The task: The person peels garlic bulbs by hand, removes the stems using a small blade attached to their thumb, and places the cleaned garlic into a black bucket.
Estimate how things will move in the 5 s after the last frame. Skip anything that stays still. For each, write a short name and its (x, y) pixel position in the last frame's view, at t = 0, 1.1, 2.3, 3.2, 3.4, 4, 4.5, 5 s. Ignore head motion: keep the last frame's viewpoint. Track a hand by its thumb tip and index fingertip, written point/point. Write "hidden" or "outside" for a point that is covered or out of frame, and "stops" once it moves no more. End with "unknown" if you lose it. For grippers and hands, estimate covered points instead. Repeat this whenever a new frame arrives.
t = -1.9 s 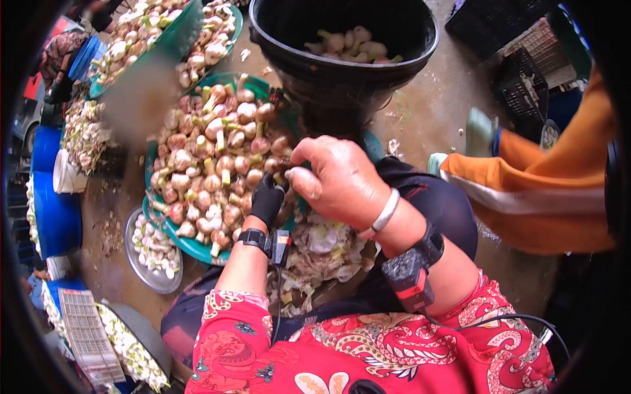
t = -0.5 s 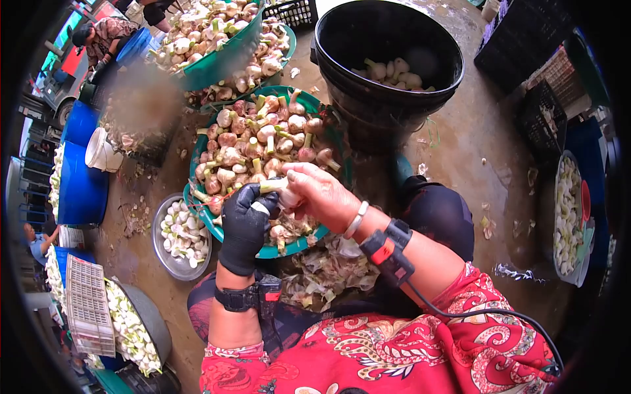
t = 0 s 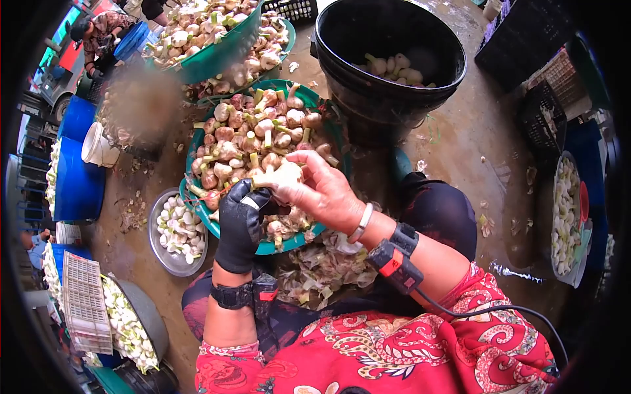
garlic bulb with stem: (283, 178) (290, 190) hidden hidden hidden hidden hidden hidden
small garlic bulb with stem: hidden hidden (318, 205) (306, 185) (309, 180) (301, 185) (310, 170) (283, 179)
left hand: (275, 199)/(281, 188) (271, 199)/(272, 180) (318, 211)/(313, 196) (240, 177)/(251, 170) (287, 217)/(285, 200) (285, 195)/(288, 179) (300, 204)/(298, 187) (265, 185)/(270, 172)
right hand: (283, 181)/(288, 169) (299, 163)/(289, 171) (347, 154)/(344, 149) (306, 200)/(292, 178) (306, 172)/(304, 174) (304, 187)/(297, 175) (311, 184)/(302, 161) (321, 194)/(303, 176)

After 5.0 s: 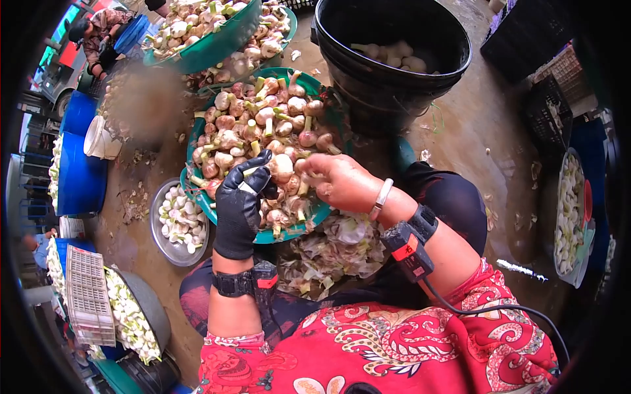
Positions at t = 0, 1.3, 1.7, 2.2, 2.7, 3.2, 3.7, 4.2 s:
small garlic bulb with stem: (281, 166) (273, 167) (255, 158) (277, 202) (274, 191) (244, 173) (272, 186) (232, 169)
left hand: (261, 172)/(267, 159) (240, 187)/(244, 169) (232, 175)/(239, 163) (254, 189)/(256, 175) (250, 189)/(254, 179) (222, 183)/(231, 172) (252, 184)/(258, 177) (216, 178)/(219, 162)
right hand: (320, 182)/(302, 163) (263, 179)/(260, 156) (243, 173)/(239, 141) (266, 187)/(259, 199) (260, 174)/(257, 178) (305, 235)/(299, 226) (272, 187)/(275, 178) (288, 186)/(292, 177)

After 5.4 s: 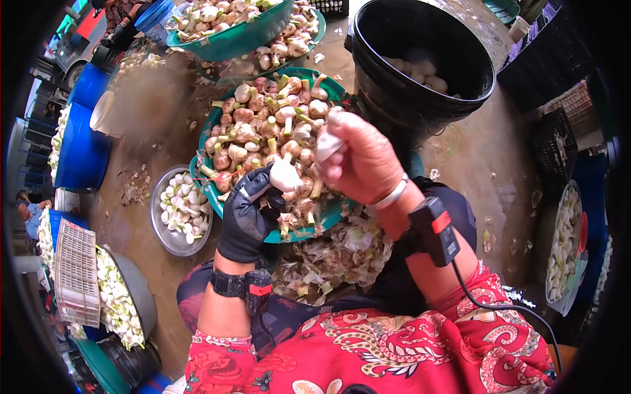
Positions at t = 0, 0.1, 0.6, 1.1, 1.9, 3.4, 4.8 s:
small garlic bulb with stem: (285, 176) (250, 168) hidden hidden hidden hidden hidden
garlic bulb with long green stem: hidden hidden hidden hidden hidden (310, 158) (296, 186)
left hand: (266, 184)/(274, 167) (230, 177)/(236, 163) (304, 220)/(311, 213) (284, 200)/(290, 187) (300, 211)/(298, 202) (263, 180)/(254, 150) (271, 186)/(276, 169)
right hand: (327, 128)/(325, 146) (324, 155)/(328, 172) (346, 217)/(340, 213) (343, 169)/(339, 161) (348, 171)/(345, 162) (301, 176)/(298, 146) (300, 170)/(282, 188)

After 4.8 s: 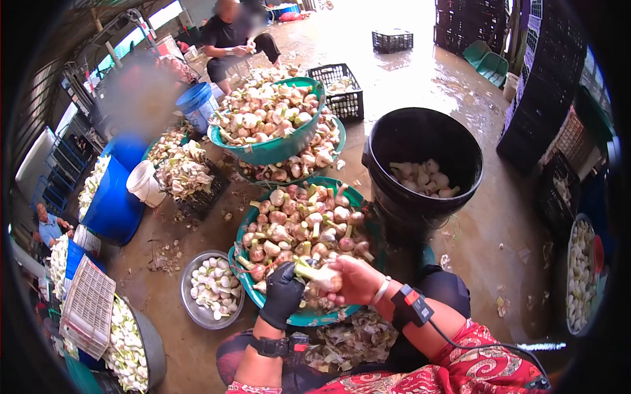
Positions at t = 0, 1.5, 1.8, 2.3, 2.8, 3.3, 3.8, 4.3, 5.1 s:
garlic bulb with long green stem: (326, 279) (302, 257) (394, 171) hidden hidden hidden hidden hidden hidden
garlic bulb with stem: hidden hidden hidden hidden (340, 270) (340, 266) (334, 265) (336, 291) (322, 266)
left hand: (308, 279)/(311, 266) (281, 250)/(295, 246) (326, 221)/(336, 213) (336, 300)/(327, 291) (324, 273)/(327, 267) (326, 271)/(332, 262) (320, 272)/(323, 265) (323, 279)/(324, 268) (304, 266)/(309, 256)
right hand: (330, 267)/(316, 280) (379, 244)/(374, 244) (375, 291)/(377, 289) (372, 272)/(369, 264) (337, 284)/(338, 258) (334, 281)/(336, 254) (334, 269)/(328, 251) (330, 270)/(326, 288) (346, 308)/(328, 300)

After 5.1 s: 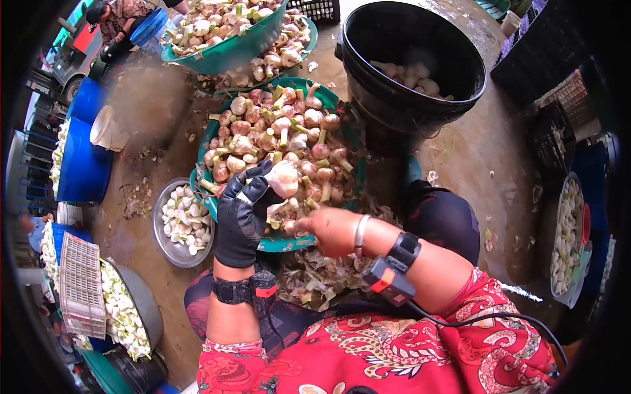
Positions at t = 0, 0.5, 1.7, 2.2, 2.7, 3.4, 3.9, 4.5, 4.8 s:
garlic bulb with stem: (283, 179) (303, 179) (305, 196) (260, 177) (316, 183) (406, 54) hidden hidden hidden
large garlic bulb with thick stem: hidden hidden hidden hidden hidden hidden (317, 190) (311, 187) (305, 182)
left hand: (258, 182)/(266, 168) (276, 182)/(285, 168) (284, 202)/(289, 175) (235, 176)/(249, 172) (291, 182)/(301, 178) (309, 188)/(305, 174) (304, 193)/(306, 188) (287, 185)/(298, 175) (281, 193)/(286, 178)
right hand: (321, 233)/(299, 223) (299, 194)/(296, 162) (314, 173)/(299, 189) (310, 188)/(305, 187) (324, 185)/(334, 200) (360, 245)/(361, 242) (352, 241)/(337, 230) (312, 209)/(309, 166) (299, 212)/(303, 162)

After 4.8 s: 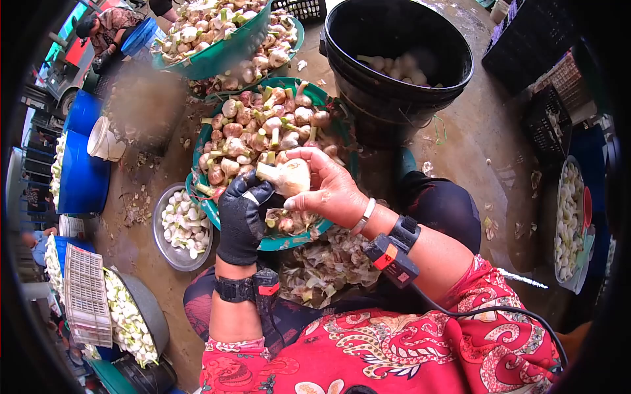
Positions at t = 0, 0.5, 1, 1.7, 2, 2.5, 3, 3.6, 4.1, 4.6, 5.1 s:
large garlic bulb with thick stem: (291, 177) (288, 175) (293, 177) (311, 215) (305, 176) (263, 172) (303, 175) hidden hidden hidden hidden
brownish garlic bulb: hidden hidden hidden hidden hidden hidden hidden hidden hidden (299, 185) (264, 179)
left hand: (268, 190)/(273, 175) (267, 185)/(272, 167) (274, 197)/(276, 181) (263, 200)/(271, 183) (290, 203)/(277, 166) (248, 186)/(252, 173) (275, 178)/(286, 165) (328, 40)/(346, 31) (315, 216)/(302, 201) (296, 205)/(298, 172) (282, 200)/(262, 158)
right hand: (285, 207)/(287, 158) (289, 195)/(285, 150) (303, 151)/(280, 164) (334, 202)/(282, 217) (303, 182)/(295, 163) (331, 174)/(314, 161) (330, 174)/(331, 187) (350, 215)/(347, 213) (344, 212)/(346, 206) (315, 184)/(316, 174) (290, 181)/(277, 150)

